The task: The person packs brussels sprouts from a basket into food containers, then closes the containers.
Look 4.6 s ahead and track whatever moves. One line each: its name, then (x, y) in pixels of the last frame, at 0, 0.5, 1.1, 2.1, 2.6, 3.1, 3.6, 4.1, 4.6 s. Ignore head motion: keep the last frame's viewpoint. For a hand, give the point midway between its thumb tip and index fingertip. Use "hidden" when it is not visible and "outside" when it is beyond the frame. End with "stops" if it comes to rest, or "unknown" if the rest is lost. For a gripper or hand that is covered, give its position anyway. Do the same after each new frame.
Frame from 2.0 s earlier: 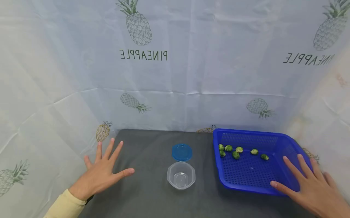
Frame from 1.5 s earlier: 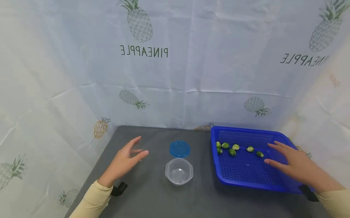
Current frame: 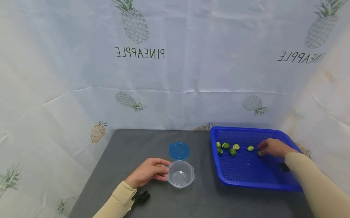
green brussels sprout: (260, 153) (260, 153) (228, 146) (175, 170) (175, 171) (175, 176) stops
right hand: (262, 153) (262, 154) (230, 150) (173, 174) (172, 175) (173, 175) (182, 168) (229, 147) (256, 146)

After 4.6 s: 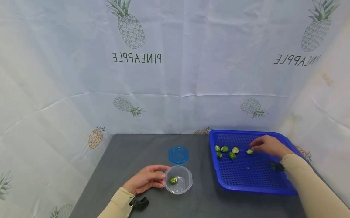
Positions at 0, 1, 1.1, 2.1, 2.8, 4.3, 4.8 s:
pale green brussels sprout: (250, 151) (249, 152) (249, 152) (247, 151) (206, 154) (172, 185) (172, 187)
right hand: (254, 149) (253, 152) (253, 152) (249, 151) (206, 155) (169, 189) (175, 178)

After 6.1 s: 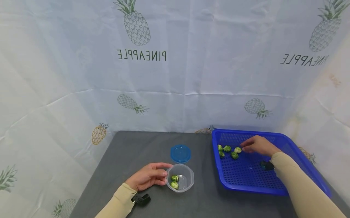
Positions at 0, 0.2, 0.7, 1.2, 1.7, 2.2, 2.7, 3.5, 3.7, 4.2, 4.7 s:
yellowish brussels sprout: (238, 150) (238, 150) (237, 150) (237, 150) (242, 148) (230, 149) (193, 159) (182, 172) (182, 172) (182, 175) (182, 175)
right hand: (245, 150) (244, 150) (241, 150) (241, 151) (246, 150) (233, 150) (195, 161) (182, 174) (181, 174) (180, 173) (205, 158)

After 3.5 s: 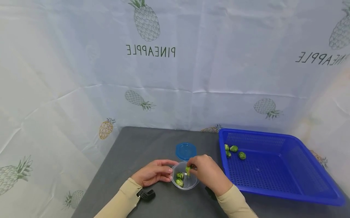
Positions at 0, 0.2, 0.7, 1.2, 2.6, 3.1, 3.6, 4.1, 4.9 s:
dark green brussels sprout: (242, 156) (242, 156) (242, 156) hidden (242, 155) (242, 156) (243, 152) (222, 151) (186, 173)
right hand: (188, 173) (187, 173) (187, 171) (213, 158) (243, 156) (244, 156) (245, 154) (223, 154) (185, 177)

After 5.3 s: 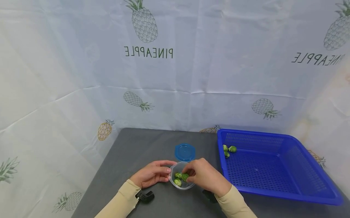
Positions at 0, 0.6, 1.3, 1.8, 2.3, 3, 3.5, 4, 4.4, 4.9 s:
right hand: (184, 181) (185, 184) (196, 168) (228, 148) (240, 148) (237, 150) (235, 150) (235, 151) (238, 149) (233, 148)

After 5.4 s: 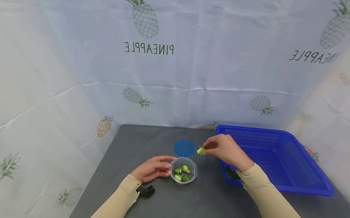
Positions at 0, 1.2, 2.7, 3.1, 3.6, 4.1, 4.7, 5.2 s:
green brussels sprout with pale stem: (201, 151) (186, 169) stops
small dark green brussels sprout: (226, 150) (226, 150) (226, 150) (226, 149) (225, 149) (225, 149) (227, 146) (226, 140)
right hand: (204, 153) (188, 171) (228, 147) (226, 149) (226, 151) (225, 151) (229, 148) (227, 142)

